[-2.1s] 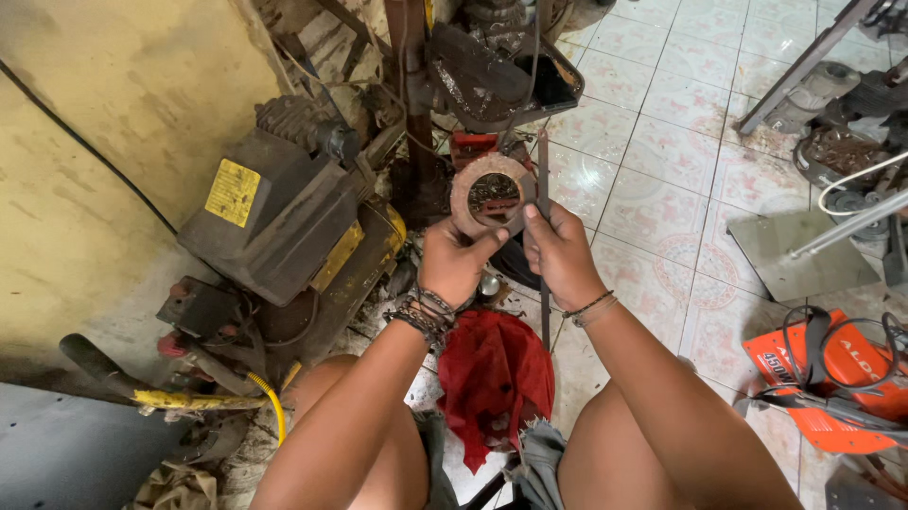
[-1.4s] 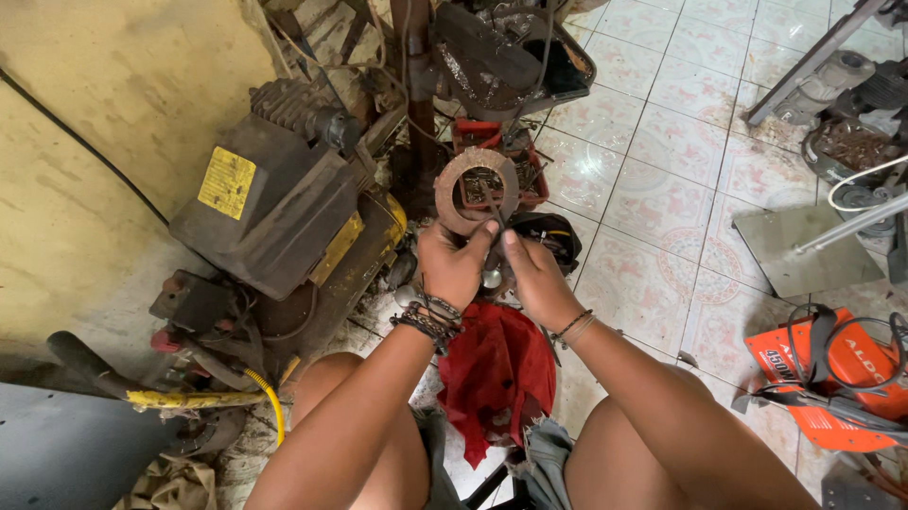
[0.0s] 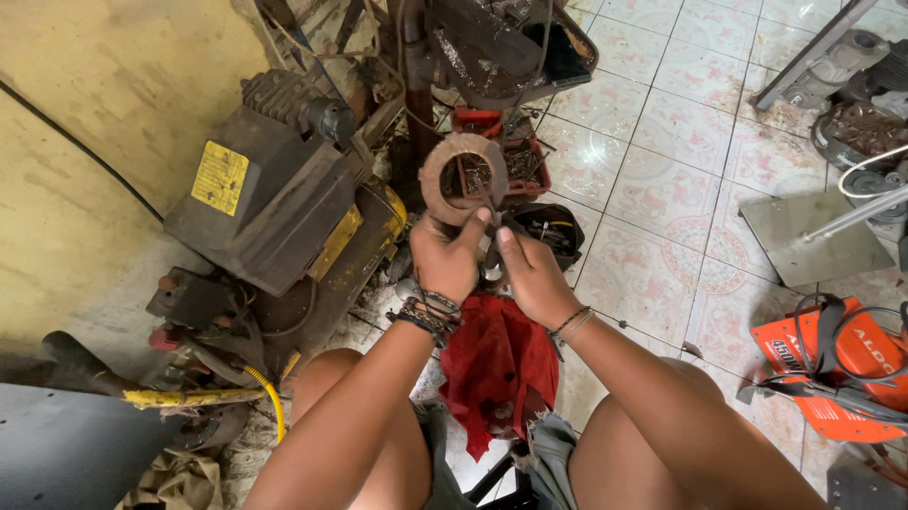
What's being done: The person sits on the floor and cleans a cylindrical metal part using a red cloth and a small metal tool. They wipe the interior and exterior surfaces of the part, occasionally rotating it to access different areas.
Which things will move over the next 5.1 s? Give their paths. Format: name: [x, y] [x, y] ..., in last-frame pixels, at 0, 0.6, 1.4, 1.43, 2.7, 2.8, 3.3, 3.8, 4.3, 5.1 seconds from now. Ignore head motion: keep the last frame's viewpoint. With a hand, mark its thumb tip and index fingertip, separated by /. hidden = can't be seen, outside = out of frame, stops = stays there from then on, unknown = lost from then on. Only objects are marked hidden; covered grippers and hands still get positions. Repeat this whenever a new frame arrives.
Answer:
rusty flat metal ring: [464, 178] [474, 182] [461, 175] [460, 175] [452, 180] [439, 174] [446, 175] [459, 178] [431, 165] [445, 172]
thin metal hand file: [495, 220] [500, 217] [501, 209] [502, 209] [482, 202] [474, 202] [478, 205] [482, 201] [477, 196] [475, 203]
left hand: [483, 209]/[483, 207] [493, 209]/[492, 208] [485, 208]/[485, 202] [482, 207]/[483, 201] [475, 208]/[473, 206] [466, 202]/[463, 197] [474, 207]/[468, 199] [482, 210]/[480, 204] [453, 197]/[453, 189] [472, 200]/[467, 198]
right hand: [511, 230]/[491, 264] [512, 227]/[489, 261] [519, 226]/[502, 262] [520, 225]/[501, 256] [515, 247]/[493, 211] stops

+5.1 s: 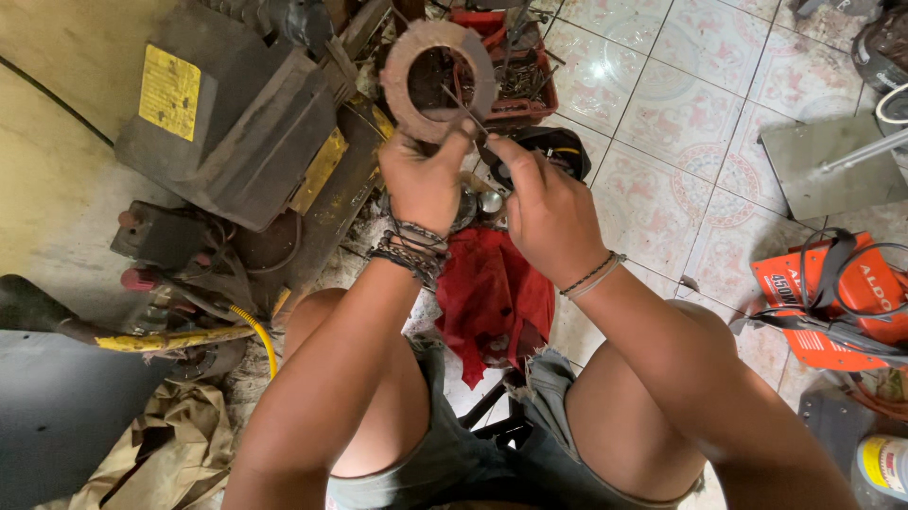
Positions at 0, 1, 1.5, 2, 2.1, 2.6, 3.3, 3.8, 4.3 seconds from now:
rusty flat metal ring: [438, 81] [430, 79] [426, 79] [444, 84] [428, 78] [442, 81] [415, 74] [448, 87] [426, 78]
left hand: [472, 119]/[465, 115] [460, 117]/[459, 125] [454, 119]/[454, 118] [470, 126]/[468, 121] [457, 122]/[455, 117] [470, 123]/[464, 117] [448, 113]/[450, 115] [470, 126]/[470, 124] [459, 121]/[455, 112]

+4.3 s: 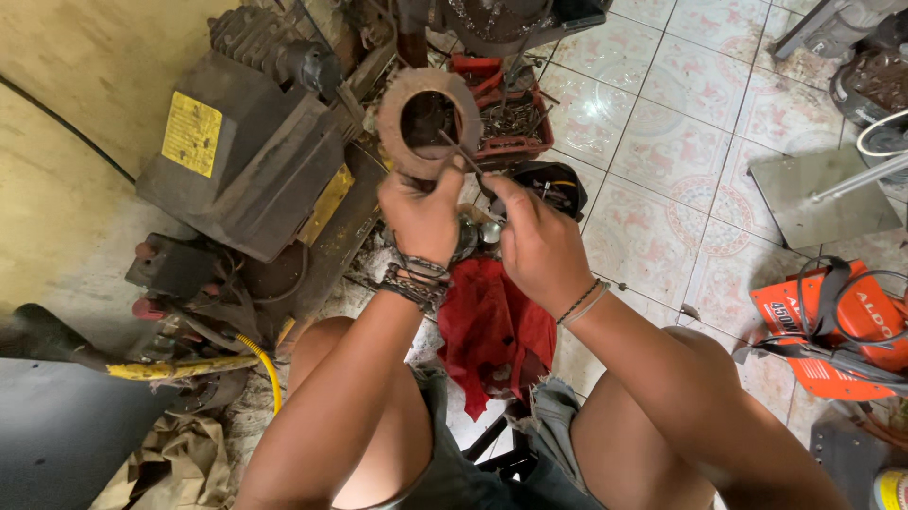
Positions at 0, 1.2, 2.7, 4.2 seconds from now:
rusty flat metal ring: [430, 122] [465, 135] [454, 121] [452, 125]
thin metal hand file: [470, 160] [483, 157] [499, 152] [492, 162]
left hand: [460, 160]/[456, 152] [484, 174]/[483, 170] [469, 168]/[477, 169] [470, 161]/[475, 154]
right hand: [513, 208]/[488, 173] [523, 209]/[500, 171] [540, 205]/[519, 169] [528, 210]/[505, 171]

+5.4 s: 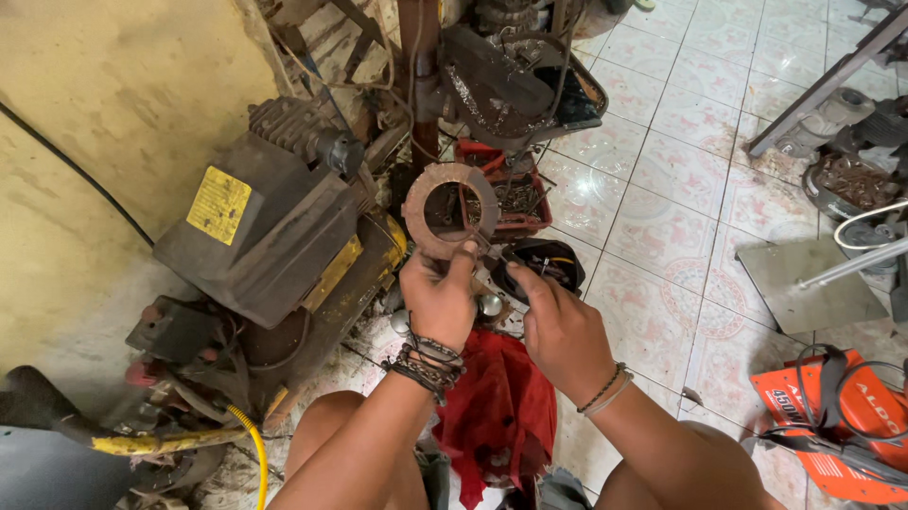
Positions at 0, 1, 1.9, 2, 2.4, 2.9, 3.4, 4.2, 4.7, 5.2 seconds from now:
rusty flat metal ring: [451, 210] [480, 214] [458, 213] [455, 212] [457, 215] [460, 217] [464, 219] [422, 202] [493, 213] [466, 209]
thin metal hand file: [494, 252] [520, 242] [500, 248] [498, 247] [494, 248] [489, 248] [491, 247] [507, 260] [531, 241] [509, 246]
left hand: [463, 243]/[469, 238] [478, 247]/[479, 254] [472, 245]/[478, 246] [471, 244]/[477, 246] [472, 240]/[476, 248] [474, 240]/[478, 248] [481, 249]/[484, 252] [439, 239]/[442, 248] [483, 242]/[487, 260] [480, 244]/[486, 256]
right hand: [537, 300]/[513, 264] [561, 284]/[538, 256] [545, 297]/[518, 262] [545, 297]/[516, 261] [543, 297]/[512, 262] [530, 289]/[500, 257] [532, 287]/[502, 254] [555, 293]/[522, 264] [569, 279]/[542, 249] [553, 286]/[524, 254]

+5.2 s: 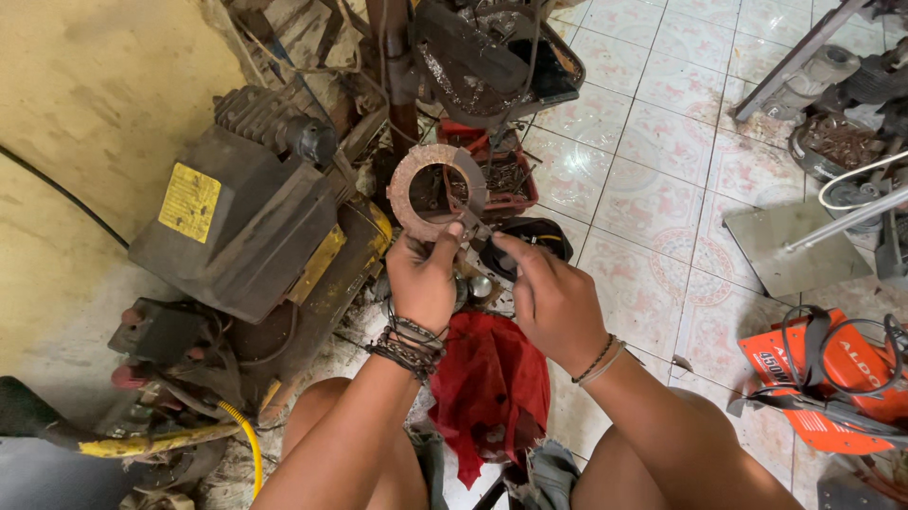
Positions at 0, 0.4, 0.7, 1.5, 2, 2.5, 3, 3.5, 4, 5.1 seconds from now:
rusty flat metal ring: [437, 191] [447, 199] [438, 197] [449, 200] [377, 182] [457, 199] [435, 195] [426, 198] [422, 194] [470, 199]
thin metal hand file: [481, 227] [479, 231] [474, 231] [479, 229] [475, 236] [501, 227] [478, 228] [468, 233] [469, 232] [500, 216]
left hand: [453, 226]/[460, 238] [462, 238]/[466, 239] [452, 225]/[458, 216] [467, 235]/[469, 229] [405, 220]/[409, 228] [455, 226]/[461, 227] [453, 224]/[458, 237] [439, 232]/[444, 235] [439, 229]/[443, 235] [466, 240]/[468, 241]
right hand: [527, 265]/[496, 234] [522, 267]/[491, 237] [515, 267]/[487, 235] [518, 268]/[490, 238] [529, 275]/[498, 248] [539, 266]/[511, 234] [525, 272]/[494, 239] [518, 275]/[483, 242] [519, 273]/[487, 244] [540, 257]/[514, 227]

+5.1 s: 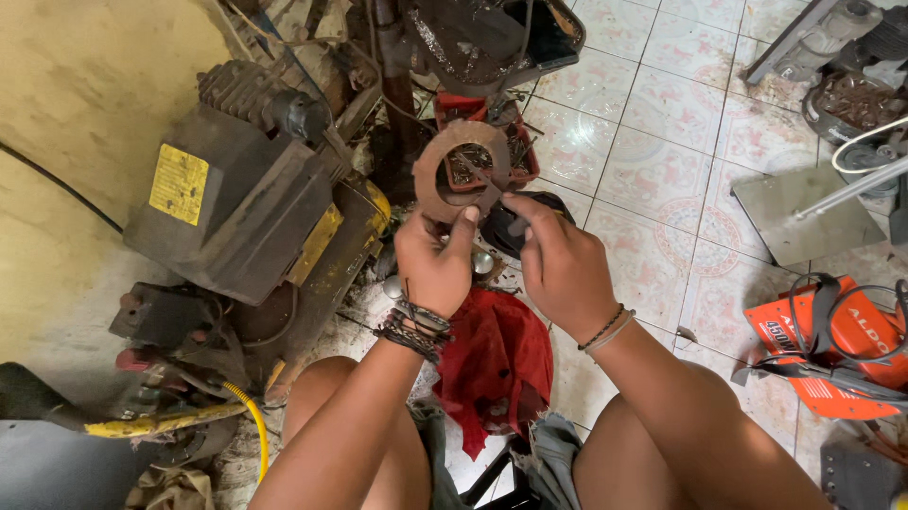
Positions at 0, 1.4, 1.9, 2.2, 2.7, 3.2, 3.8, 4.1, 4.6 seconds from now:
rusty flat metal ring: [463, 170] [469, 174] [438, 161] [430, 160] [423, 162] [465, 174] [463, 170] [458, 168] [428, 160]
thin metal hand file: [492, 187] [484, 194] [475, 194] [477, 199] [470, 202] [477, 190] [477, 190] [474, 191] [467, 195]
left hand: [460, 214]/[462, 214] [482, 213]/[487, 214] [455, 192]/[463, 199] [450, 195]/[454, 197] [442, 199]/[443, 197] [478, 207]/[481, 208] [477, 203]/[480, 205] [468, 200]/[473, 203] [452, 195]/[452, 192]
right hand: [535, 229]/[508, 198] [525, 235]/[499, 202] [517, 236]/[493, 204] [524, 242]/[497, 210] [519, 243]/[488, 213] [518, 233]/[493, 200] [518, 233]/[493, 197] [515, 234]/[490, 200] [514, 238]/[484, 207]

